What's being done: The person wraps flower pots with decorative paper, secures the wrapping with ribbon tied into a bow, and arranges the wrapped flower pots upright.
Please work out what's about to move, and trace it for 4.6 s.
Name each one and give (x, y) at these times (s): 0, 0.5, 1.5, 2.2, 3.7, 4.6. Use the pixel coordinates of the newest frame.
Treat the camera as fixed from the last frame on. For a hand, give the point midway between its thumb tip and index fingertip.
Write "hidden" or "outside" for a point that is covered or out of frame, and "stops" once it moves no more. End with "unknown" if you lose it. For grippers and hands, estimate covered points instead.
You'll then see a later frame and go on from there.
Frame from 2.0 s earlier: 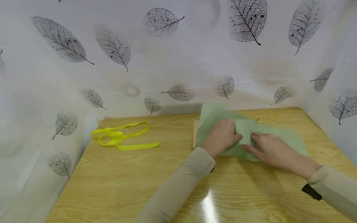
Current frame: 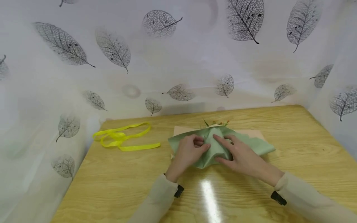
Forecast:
green and peach wrapping paper with flowers: (218, 145) (226, 142) (225, 143) (225, 143) (228, 144) (230, 145)
left hand: (207, 143) (206, 136) (183, 128) (175, 158) (193, 147) (199, 148)
right hand: (215, 148) (212, 152) (211, 152) (210, 145) (211, 141) (210, 135)

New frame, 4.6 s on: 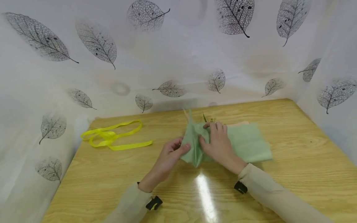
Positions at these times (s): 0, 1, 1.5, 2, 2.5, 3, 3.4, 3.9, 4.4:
green and peach wrapping paper with flowers: (222, 142) (213, 144) (217, 143) stops
left hand: (190, 146) (185, 147) (194, 151) (198, 147) (200, 152) stops
right hand: (202, 132) (202, 146) (200, 148) (206, 146) (206, 147) (208, 147) (207, 147) (208, 147) (234, 129)

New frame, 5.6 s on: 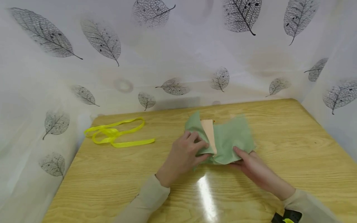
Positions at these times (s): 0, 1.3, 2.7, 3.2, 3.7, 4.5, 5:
green and peach wrapping paper with flowers: (218, 140) (207, 137) (220, 142) stops
left hand: (209, 153) (211, 149) (212, 150) (213, 149) (215, 149) stops
right hand: (230, 147) (217, 139) (249, 150) (254, 142) (255, 144) (224, 153) (249, 145)

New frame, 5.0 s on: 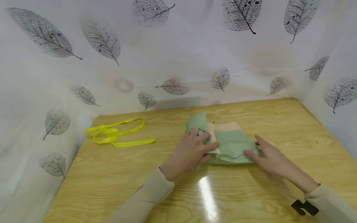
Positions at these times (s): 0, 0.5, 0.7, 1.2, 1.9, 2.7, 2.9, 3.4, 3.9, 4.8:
green and peach wrapping paper with flowers: (220, 141) (221, 141) (220, 141) (219, 140) (219, 139) (210, 135) (208, 136) (206, 137) (202, 138) (202, 139)
left hand: (216, 149) (216, 149) (216, 149) (214, 149) (215, 149) (209, 151) (212, 153) (208, 151) (199, 144) (193, 142)
right hand: (249, 144) (254, 142) (249, 147) (228, 142) (223, 142) (219, 138) (217, 138) (211, 144) (204, 138) (200, 145)

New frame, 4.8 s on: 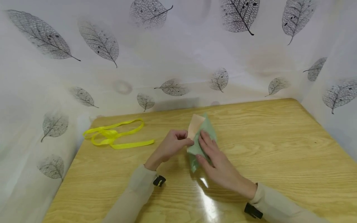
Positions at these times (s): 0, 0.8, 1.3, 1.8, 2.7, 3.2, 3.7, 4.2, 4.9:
green and peach wrapping paper with flowers: (200, 141) (204, 138) (200, 138) (197, 139) (194, 141) stops
left hand: (192, 143) (202, 127) (193, 137) (192, 143) (185, 147) (183, 152) (182, 153) (179, 149) (185, 149)
right hand: (198, 147) (198, 152) (197, 150) (205, 151) (203, 156) (202, 155) (201, 141) stops

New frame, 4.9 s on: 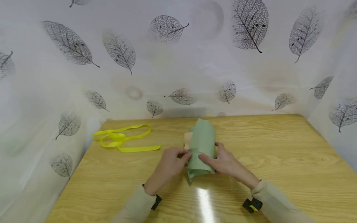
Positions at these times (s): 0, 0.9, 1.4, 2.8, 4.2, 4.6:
green and peach wrapping paper with flowers: (200, 148) (201, 150) (202, 154) (207, 152) stops
yellow ribbon: (119, 137) (119, 137) (119, 137) (119, 137) (124, 134) (137, 129)
left hand: (192, 156) (190, 163) (190, 166) (197, 162) (162, 135) (180, 118)
right hand: (208, 149) (206, 153) (206, 156) (205, 157) stops

